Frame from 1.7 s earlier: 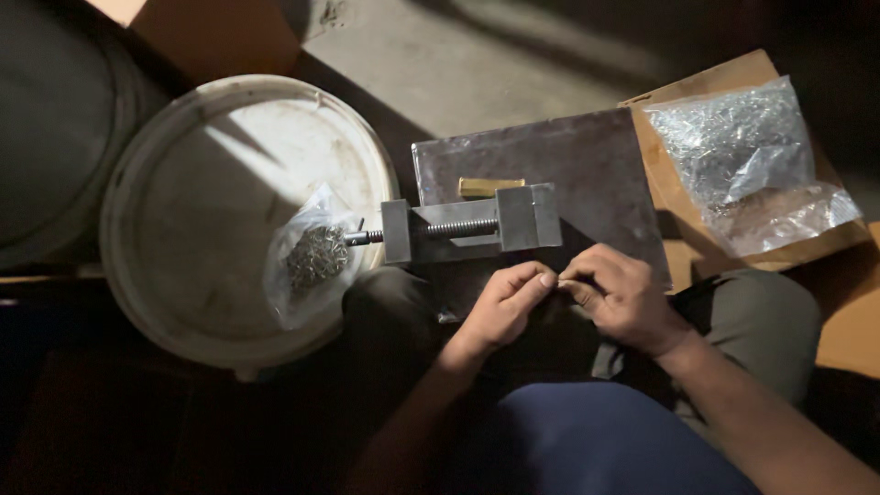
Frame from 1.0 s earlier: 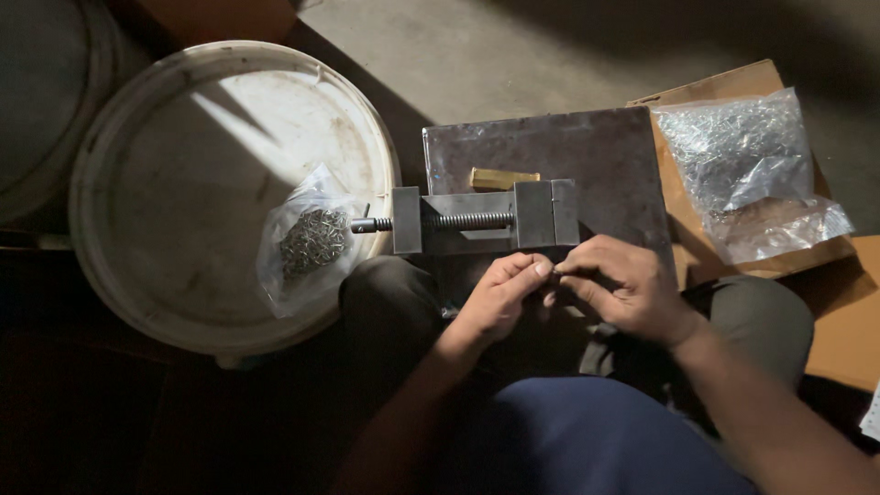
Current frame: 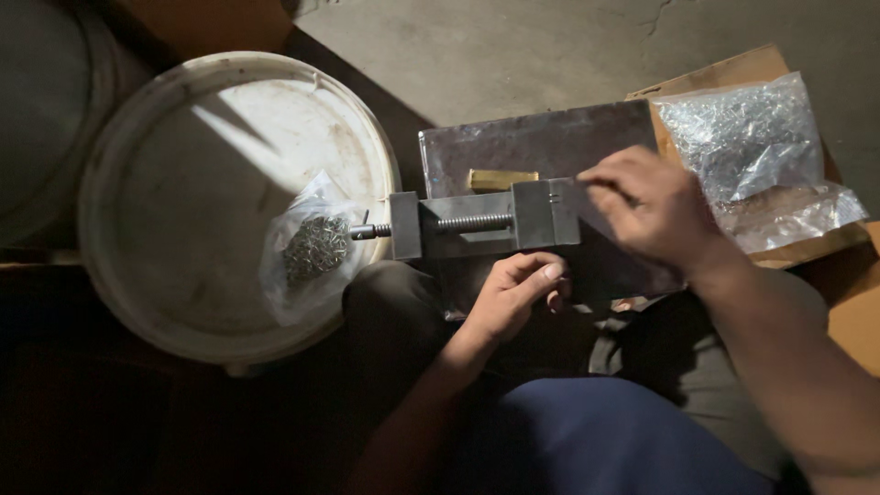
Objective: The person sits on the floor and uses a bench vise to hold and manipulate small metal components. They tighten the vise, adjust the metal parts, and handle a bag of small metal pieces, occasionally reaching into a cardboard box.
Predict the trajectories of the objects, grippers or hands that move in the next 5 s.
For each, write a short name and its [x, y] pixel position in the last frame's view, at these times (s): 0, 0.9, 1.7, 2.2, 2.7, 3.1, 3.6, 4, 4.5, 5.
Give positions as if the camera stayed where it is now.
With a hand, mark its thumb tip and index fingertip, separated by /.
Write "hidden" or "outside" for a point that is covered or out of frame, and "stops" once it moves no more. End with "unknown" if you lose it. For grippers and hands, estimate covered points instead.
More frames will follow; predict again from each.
bunch of small metal pins: hidden hidden [730, 204] [733, 203] [736, 203] [727, 203] [727, 197] [739, 207] [744, 205] [749, 206]
left hand: [553, 268]/[566, 271] [530, 297]/[526, 292] [520, 293]/[518, 285] [478, 290]/[475, 281] [496, 292]/[493, 284] [494, 293]/[492, 282] [503, 293]/[499, 284] stops
right hand: [598, 190]/[595, 176] [705, 206]/[753, 176] [746, 190]/[750, 187] [719, 195]/[735, 179] [752, 185]/[757, 184] [737, 195]/[742, 185] [711, 198]/[733, 176] [755, 181]/[755, 176] [759, 191]/[765, 186] [774, 181]/[753, 186]

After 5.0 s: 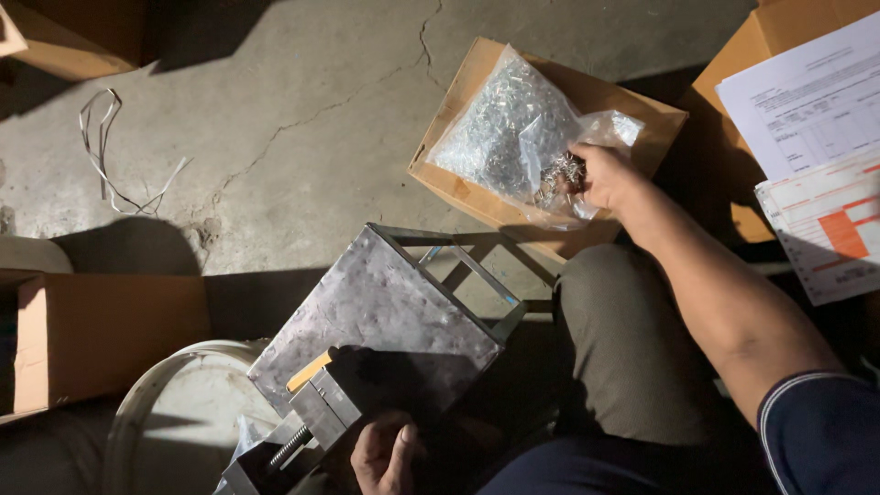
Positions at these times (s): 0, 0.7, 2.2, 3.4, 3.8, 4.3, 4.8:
bunch of small metal pins: [565, 172] [564, 179] [400, 307] [388, 323] [380, 333] [367, 349] [350, 371]
right hand: [562, 141]/[554, 154] [562, 145]/[556, 158] [385, 303]/[386, 295] [390, 326]/[382, 312] [381, 344]/[377, 332] unknown

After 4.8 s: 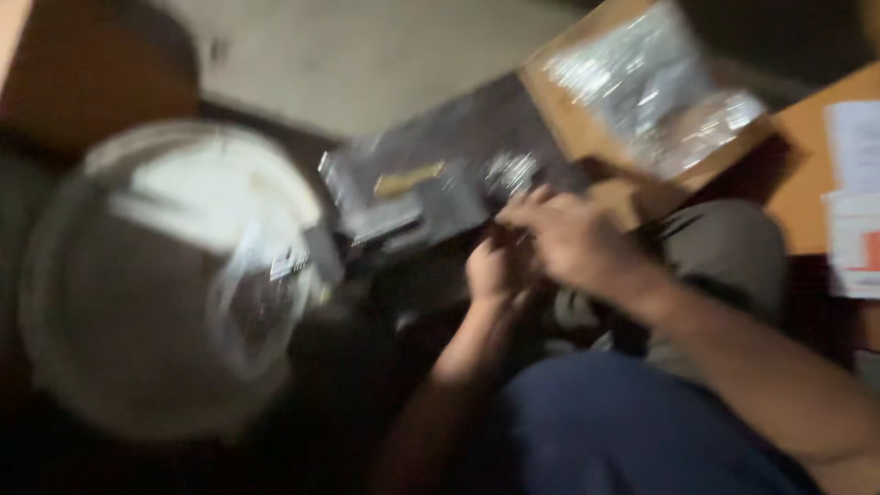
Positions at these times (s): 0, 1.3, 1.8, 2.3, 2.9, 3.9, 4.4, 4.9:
small bent metal pin: hidden [507, 218] [511, 213] [502, 205] [470, 175] stops
left hand: [492, 226]/[519, 207] [494, 216]/[512, 232] [504, 215]/[517, 231] [493, 212]/[510, 227] [493, 211]/[511, 230] [500, 219]/[519, 230] [514, 219]/[531, 216] [520, 220]/[531, 220]
right hand: [532, 231]/[508, 213] [515, 214]/[503, 175] [519, 214]/[518, 205] [509, 200]/[508, 196] [477, 172]/[476, 159] [521, 228]/[517, 217] [527, 206]/[521, 197] [539, 202]/[532, 198]

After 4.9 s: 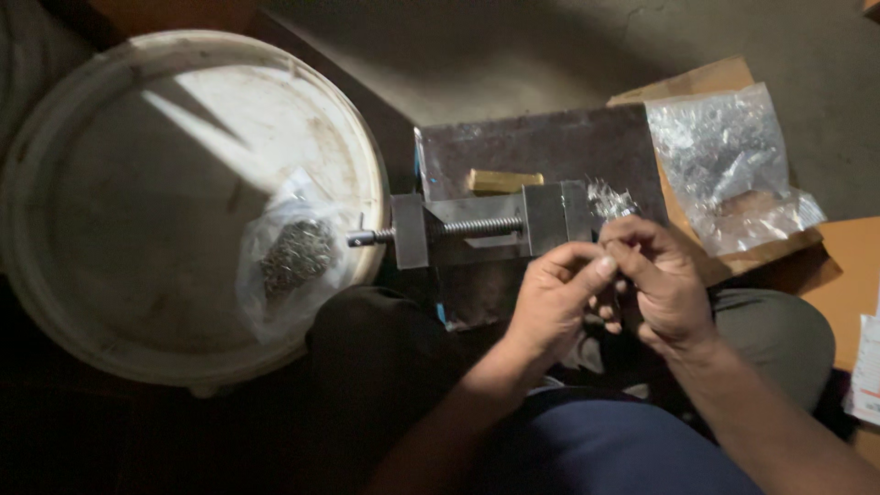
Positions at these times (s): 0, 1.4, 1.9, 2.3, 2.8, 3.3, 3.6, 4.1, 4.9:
small bent metal pin: [605, 250] [568, 196] [566, 196] hidden hidden hidden hidden hidden [540, 210]
small bent metal pin: hidden hidden hidden hidden [562, 272] [607, 257] [576, 202] [567, 205] [540, 216]
left hand: [604, 262]/[612, 264] [514, 241]/[562, 256] [514, 240]/[567, 254] [496, 242]/[577, 232] [472, 252]/[565, 204] [588, 260]/[599, 262] [564, 250]/[577, 278] [540, 239]/[575, 286] [603, 303]/[585, 320]
right hand: [620, 248]/[614, 241] [577, 196]/[585, 181] [578, 197]/[579, 183] [615, 189]/[613, 181] [570, 283]/[570, 261] [617, 266]/[621, 257] [595, 203]/[600, 197] [574, 206]/[578, 191] [617, 249]/[611, 237]

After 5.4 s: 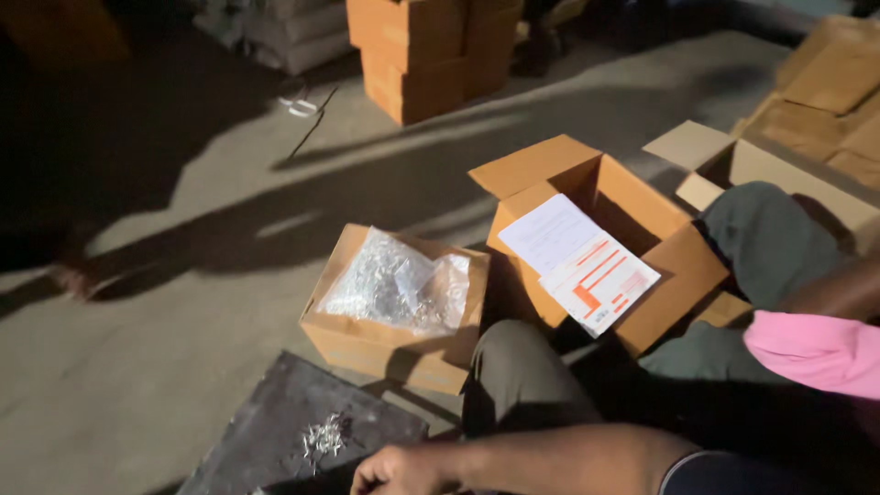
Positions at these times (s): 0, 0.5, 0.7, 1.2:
small bent metal pin: hidden [344, 468] [298, 465] [270, 492]
left hand: [363, 433]/[382, 433] [344, 490]/[375, 483] [366, 472]/[379, 472] [367, 470]/[382, 468]
right hand: outside [354, 477]/[352, 471] [309, 461]/[305, 451] [277, 483]/[271, 473]

